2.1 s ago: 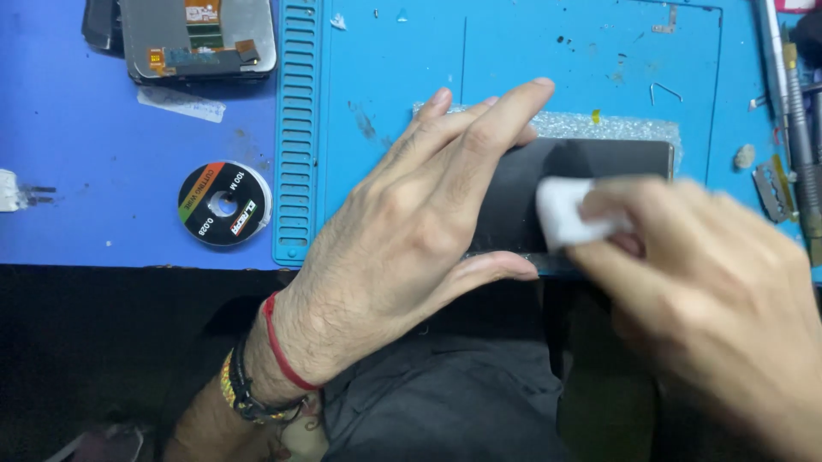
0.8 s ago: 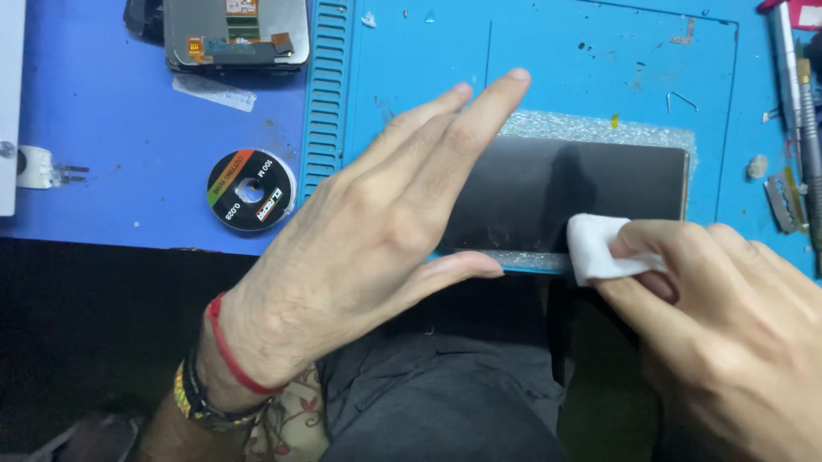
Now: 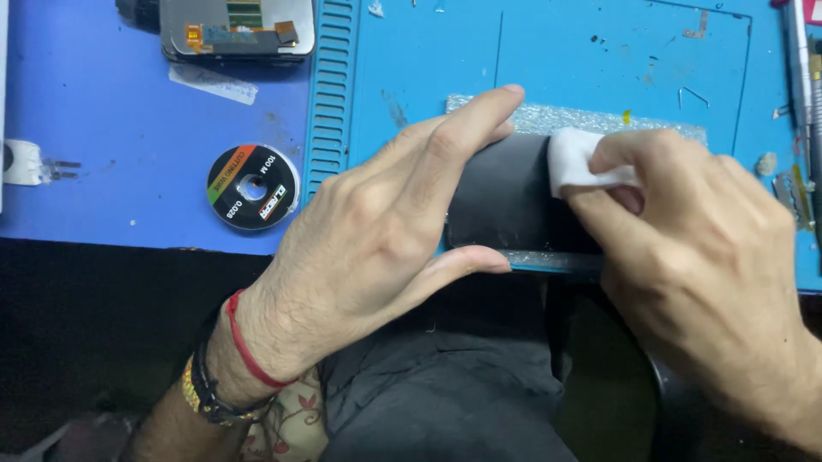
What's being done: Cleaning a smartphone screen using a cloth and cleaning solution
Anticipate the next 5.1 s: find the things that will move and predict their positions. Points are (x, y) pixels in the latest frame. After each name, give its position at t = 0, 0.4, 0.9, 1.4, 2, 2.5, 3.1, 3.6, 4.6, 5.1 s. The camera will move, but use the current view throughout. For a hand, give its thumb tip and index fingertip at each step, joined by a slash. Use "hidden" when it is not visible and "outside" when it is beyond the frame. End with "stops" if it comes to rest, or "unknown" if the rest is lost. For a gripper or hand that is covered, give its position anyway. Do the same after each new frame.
white cleaning cloth: (579, 162) (570, 250) (568, 239) (580, 222) (583, 246) (583, 247) (564, 206) (550, 251) (544, 207) (548, 163)
left hand: (508, 278)/(506, 103) (510, 283)/(507, 104) (509, 281)/(504, 103) (510, 283)/(506, 99) (509, 283)/(507, 96) (509, 286)/(502, 96) (505, 290)/(496, 95) (508, 292)/(502, 98) (508, 291)/(487, 84) (507, 292)/(493, 85)
right hand: (616, 180)/(579, 176) (608, 279)/(566, 241) (596, 293)/(569, 241) (654, 271)/(587, 238) (631, 278)/(574, 239) (642, 289)/(583, 259) (621, 250)/(571, 223) (591, 274)/(548, 245) (585, 249)/(559, 231) (588, 181)/(561, 191)

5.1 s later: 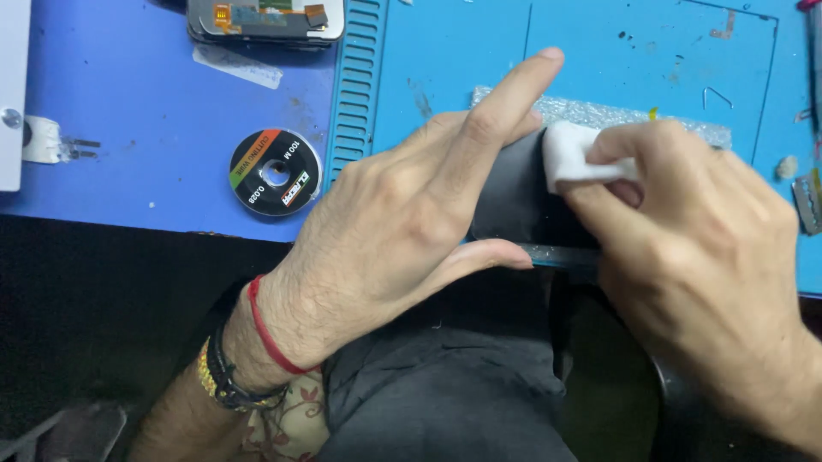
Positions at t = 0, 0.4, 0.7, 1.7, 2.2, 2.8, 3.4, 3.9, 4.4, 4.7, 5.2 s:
white cleaning cloth: (574, 157) (559, 248) (561, 247) (559, 195) (564, 154) (548, 204) (577, 245) (565, 183) (528, 297) (580, 364) (527, 404)
left hand: (529, 284)/(539, 72) (530, 282)/(541, 74) (527, 285)/(550, 63) (525, 295)/(548, 61) (527, 285)/(550, 56) (538, 299)/(555, 43) (498, 251)/(552, 72) (497, 259)/(548, 63) (482, 236)/(543, 64) (499, 221)/(579, 119) (554, 437)/(555, 348)
right hand: (613, 175)/(586, 185) (588, 277)/(576, 254) (614, 267)/(566, 251) (586, 220)/(579, 220) (626, 191)/(575, 179) (598, 247)/(563, 228) (649, 278)/(565, 243) (630, 224)/(569, 205) (571, 329)/(535, 311) (611, 382)/(568, 351) (561, 431)/(543, 416)

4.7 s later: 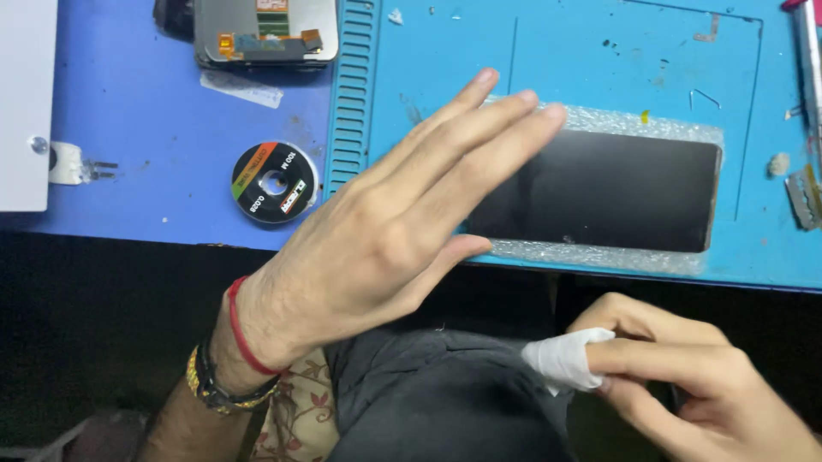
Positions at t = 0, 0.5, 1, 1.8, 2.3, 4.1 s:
white cleaning cloth: (566, 359) (512, 397) (440, 401) (243, 389) outside (284, 399)
clear bottle of cleaning solution: hidden hidden hidden outside (610, 386) outside
left hand: (482, 222)/(542, 125) (540, 429)/(539, 343) (392, 419)/(400, 378) (210, 391)/(235, 324) outside (277, 387)/(260, 393)
right hand: (598, 376)/(555, 347) (543, 421)/(528, 408) (466, 158)/(464, 115) unknown

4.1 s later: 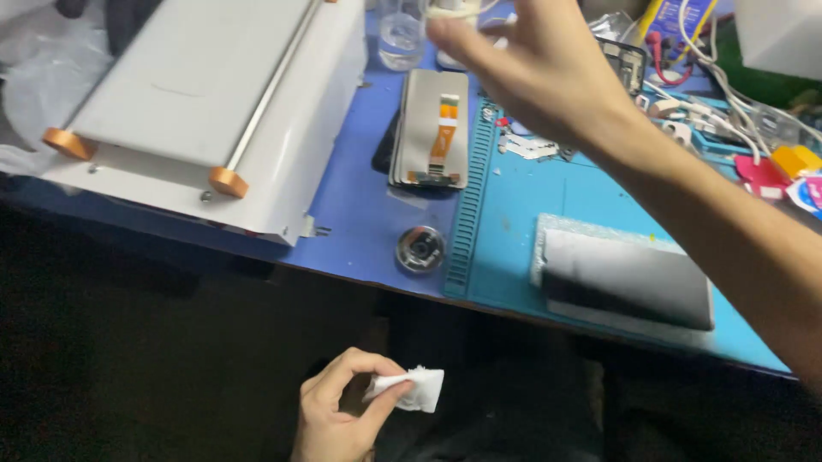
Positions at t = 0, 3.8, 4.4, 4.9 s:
white cleaning cloth: (414, 389) hidden hidden (578, 295)
left hand: (409, 380)/(400, 380) (573, 319)/(570, 222) (570, 316)/(571, 223) (558, 317)/(572, 225)

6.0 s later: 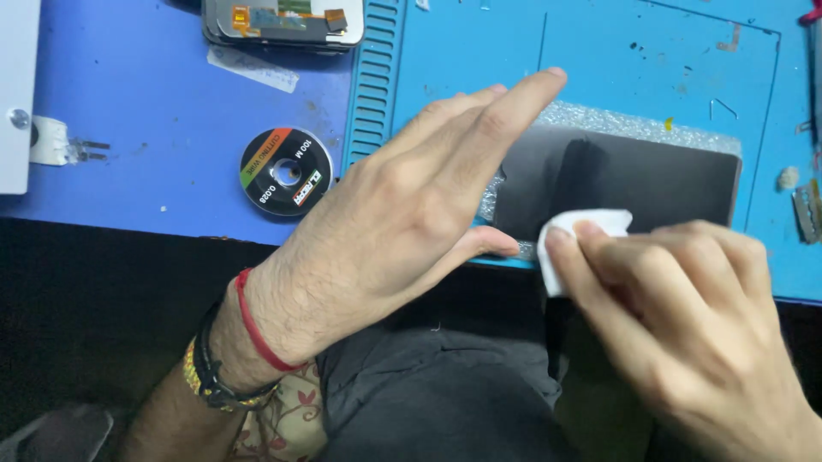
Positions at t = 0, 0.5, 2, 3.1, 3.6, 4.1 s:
white cleaning cloth: (572, 239) (549, 237) (568, 166) (540, 232) (552, 208) (542, 188)
left hand: (515, 263)/(551, 89) (511, 263)/(543, 75) (518, 271)/(547, 66) (512, 278)/(543, 61) (518, 280)/(547, 58) (522, 277)/(546, 56)
right hand: (591, 281)/(561, 232) (574, 269)/(546, 209) (598, 178)/(562, 150) (554, 244)/(531, 196) (573, 233)/(541, 185) (578, 209)/(538, 176)

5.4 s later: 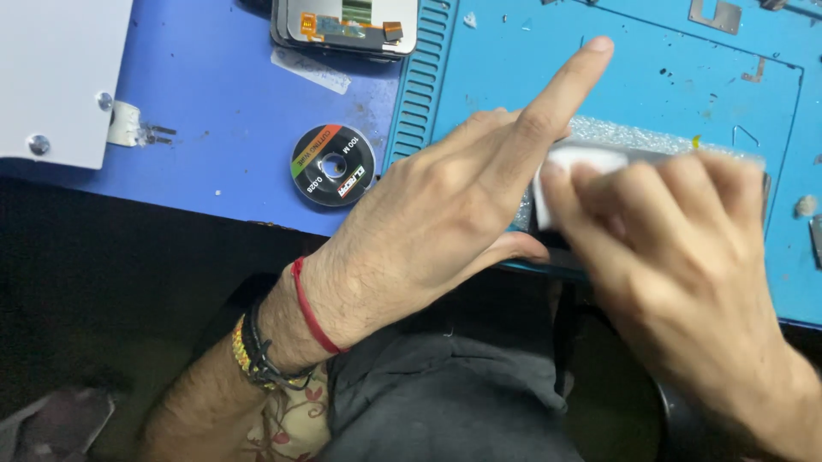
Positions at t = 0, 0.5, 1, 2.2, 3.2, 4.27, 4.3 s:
white cleaning cloth: (566, 172) (571, 155) (560, 160) (568, 170) (567, 166) (565, 179) (566, 193)
left hand: (548, 277)/(591, 68) (547, 279)/(572, 49) (543, 248)/(571, 41) (565, 262)/(577, 38) (566, 274)/(577, 51) stops
right hand: (587, 193)/(558, 171) (610, 186)/(562, 170) (604, 187)/(543, 174) (614, 199)/(562, 178) (635, 196)/(560, 164) (653, 204)/(563, 163) (653, 208)/(564, 171)

